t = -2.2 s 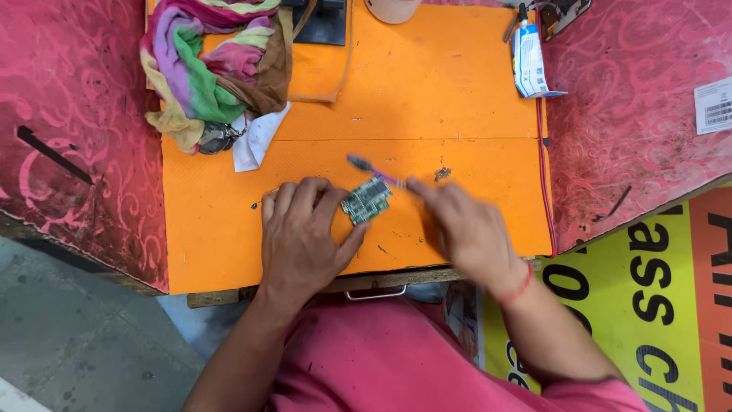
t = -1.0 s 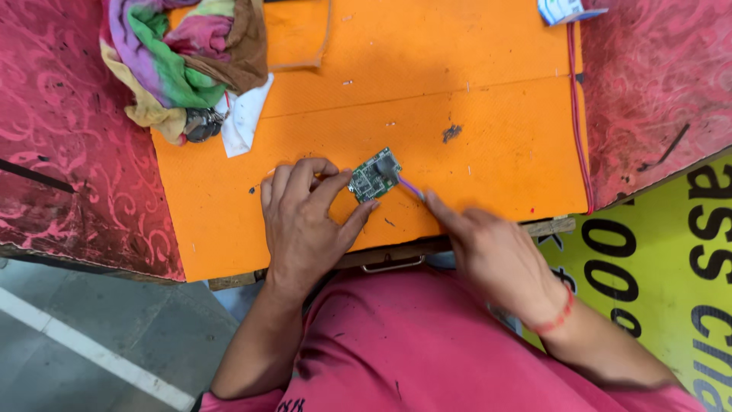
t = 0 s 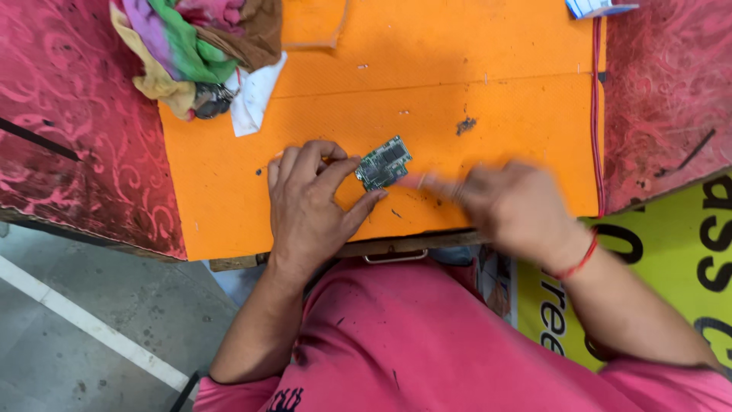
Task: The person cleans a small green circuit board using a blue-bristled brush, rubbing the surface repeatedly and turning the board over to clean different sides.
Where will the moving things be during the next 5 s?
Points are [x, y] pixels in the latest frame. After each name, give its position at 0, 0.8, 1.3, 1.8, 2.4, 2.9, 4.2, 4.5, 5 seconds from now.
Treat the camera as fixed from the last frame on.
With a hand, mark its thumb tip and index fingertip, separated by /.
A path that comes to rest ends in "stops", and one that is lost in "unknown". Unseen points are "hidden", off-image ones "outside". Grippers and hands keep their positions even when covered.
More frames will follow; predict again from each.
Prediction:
purple and teal toothbrush: [435, 184] [447, 160] [434, 174] [407, 200] [460, 147] [439, 139] [413, 134] [419, 151] [435, 137]
right hand: [474, 191]/[436, 165] [476, 202]/[434, 172] [458, 201]/[431, 175] [450, 210]/[410, 181] [490, 156]/[465, 142] [453, 134]/[446, 126] [431, 130]/[407, 137] [444, 145]/[426, 151] [452, 152]/[433, 155]

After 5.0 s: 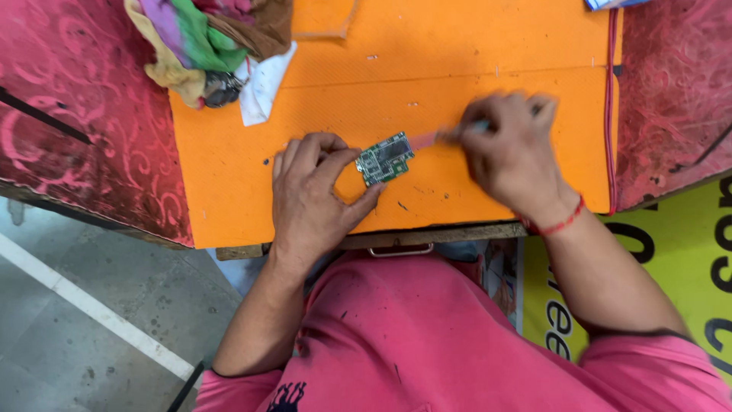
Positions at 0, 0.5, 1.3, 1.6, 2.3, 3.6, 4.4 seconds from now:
small green circuit board: [384, 159] [396, 178] [402, 153] [390, 152] [388, 137] [390, 139] [390, 143]
purple and teal toothbrush: [444, 135] [440, 167] [481, 115] [455, 147] [450, 124] [448, 139] [454, 129]
left hand: [377, 192]/[358, 158] [391, 205]/[372, 180] [405, 184]/[381, 163] [388, 179]/[369, 155] [382, 171]/[363, 135] [381, 172]/[363, 137] [389, 171]/[367, 131]
right hand: [460, 152]/[441, 154] [453, 177]/[437, 172] [492, 134]/[487, 126] [470, 155]/[466, 145] [454, 146]/[440, 136] [465, 142]/[453, 135] [460, 144]/[454, 135]

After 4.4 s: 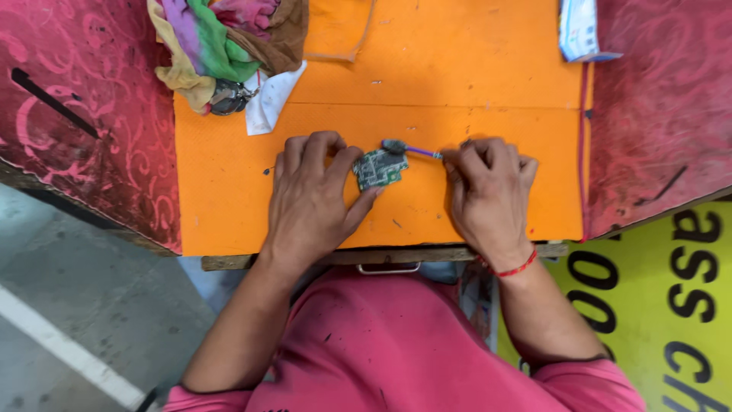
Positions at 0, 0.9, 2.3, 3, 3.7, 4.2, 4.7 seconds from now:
purple and teal toothbrush: [439, 157] [433, 148] [442, 147] [406, 165] [406, 172] [415, 192] [407, 194]
left hand: [377, 194]/[357, 154] [380, 195]/[356, 167] [376, 198]/[353, 167] [379, 192]/[355, 174] [379, 196]/[354, 174] [377, 199]/[358, 159] [371, 197]/[356, 160]
right hand: [444, 172]/[439, 163] [449, 149]/[439, 146] [460, 146]/[448, 144] [437, 210]/[417, 163] [433, 224]/[415, 179] [443, 224]/[402, 188] [442, 213]/[402, 183]

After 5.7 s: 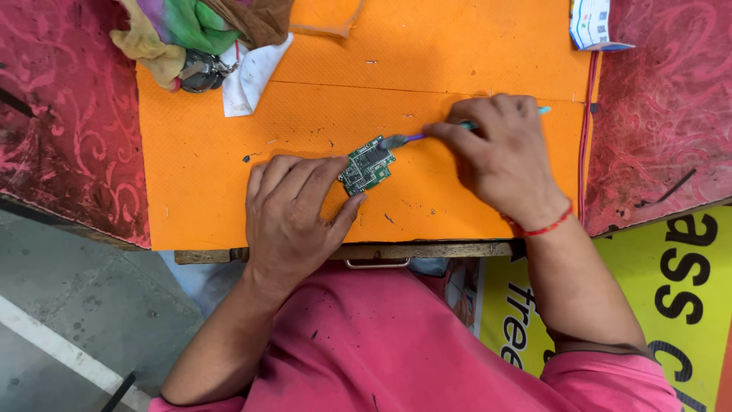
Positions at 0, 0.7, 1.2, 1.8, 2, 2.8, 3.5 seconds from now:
small green circuit board: [366, 167] [369, 158] [364, 157] [358, 162] [357, 162] [366, 162] [377, 154]
purple and teal toothbrush: [440, 132] [390, 129] [391, 114] [377, 147] [374, 161] [419, 113] [432, 109]
left hand: [358, 197]/[341, 160] [353, 190]/[336, 153] [350, 188]/[337, 141] [352, 189]/[338, 141] [353, 189]/[338, 141] [353, 192]/[338, 146] [367, 188]/[359, 140]
right hand: [450, 144]/[420, 131] [409, 145]/[386, 142] [407, 130]/[392, 128] [404, 151]/[385, 152] [406, 157]/[380, 158] [443, 132]/[428, 130] [454, 117]/[441, 115]

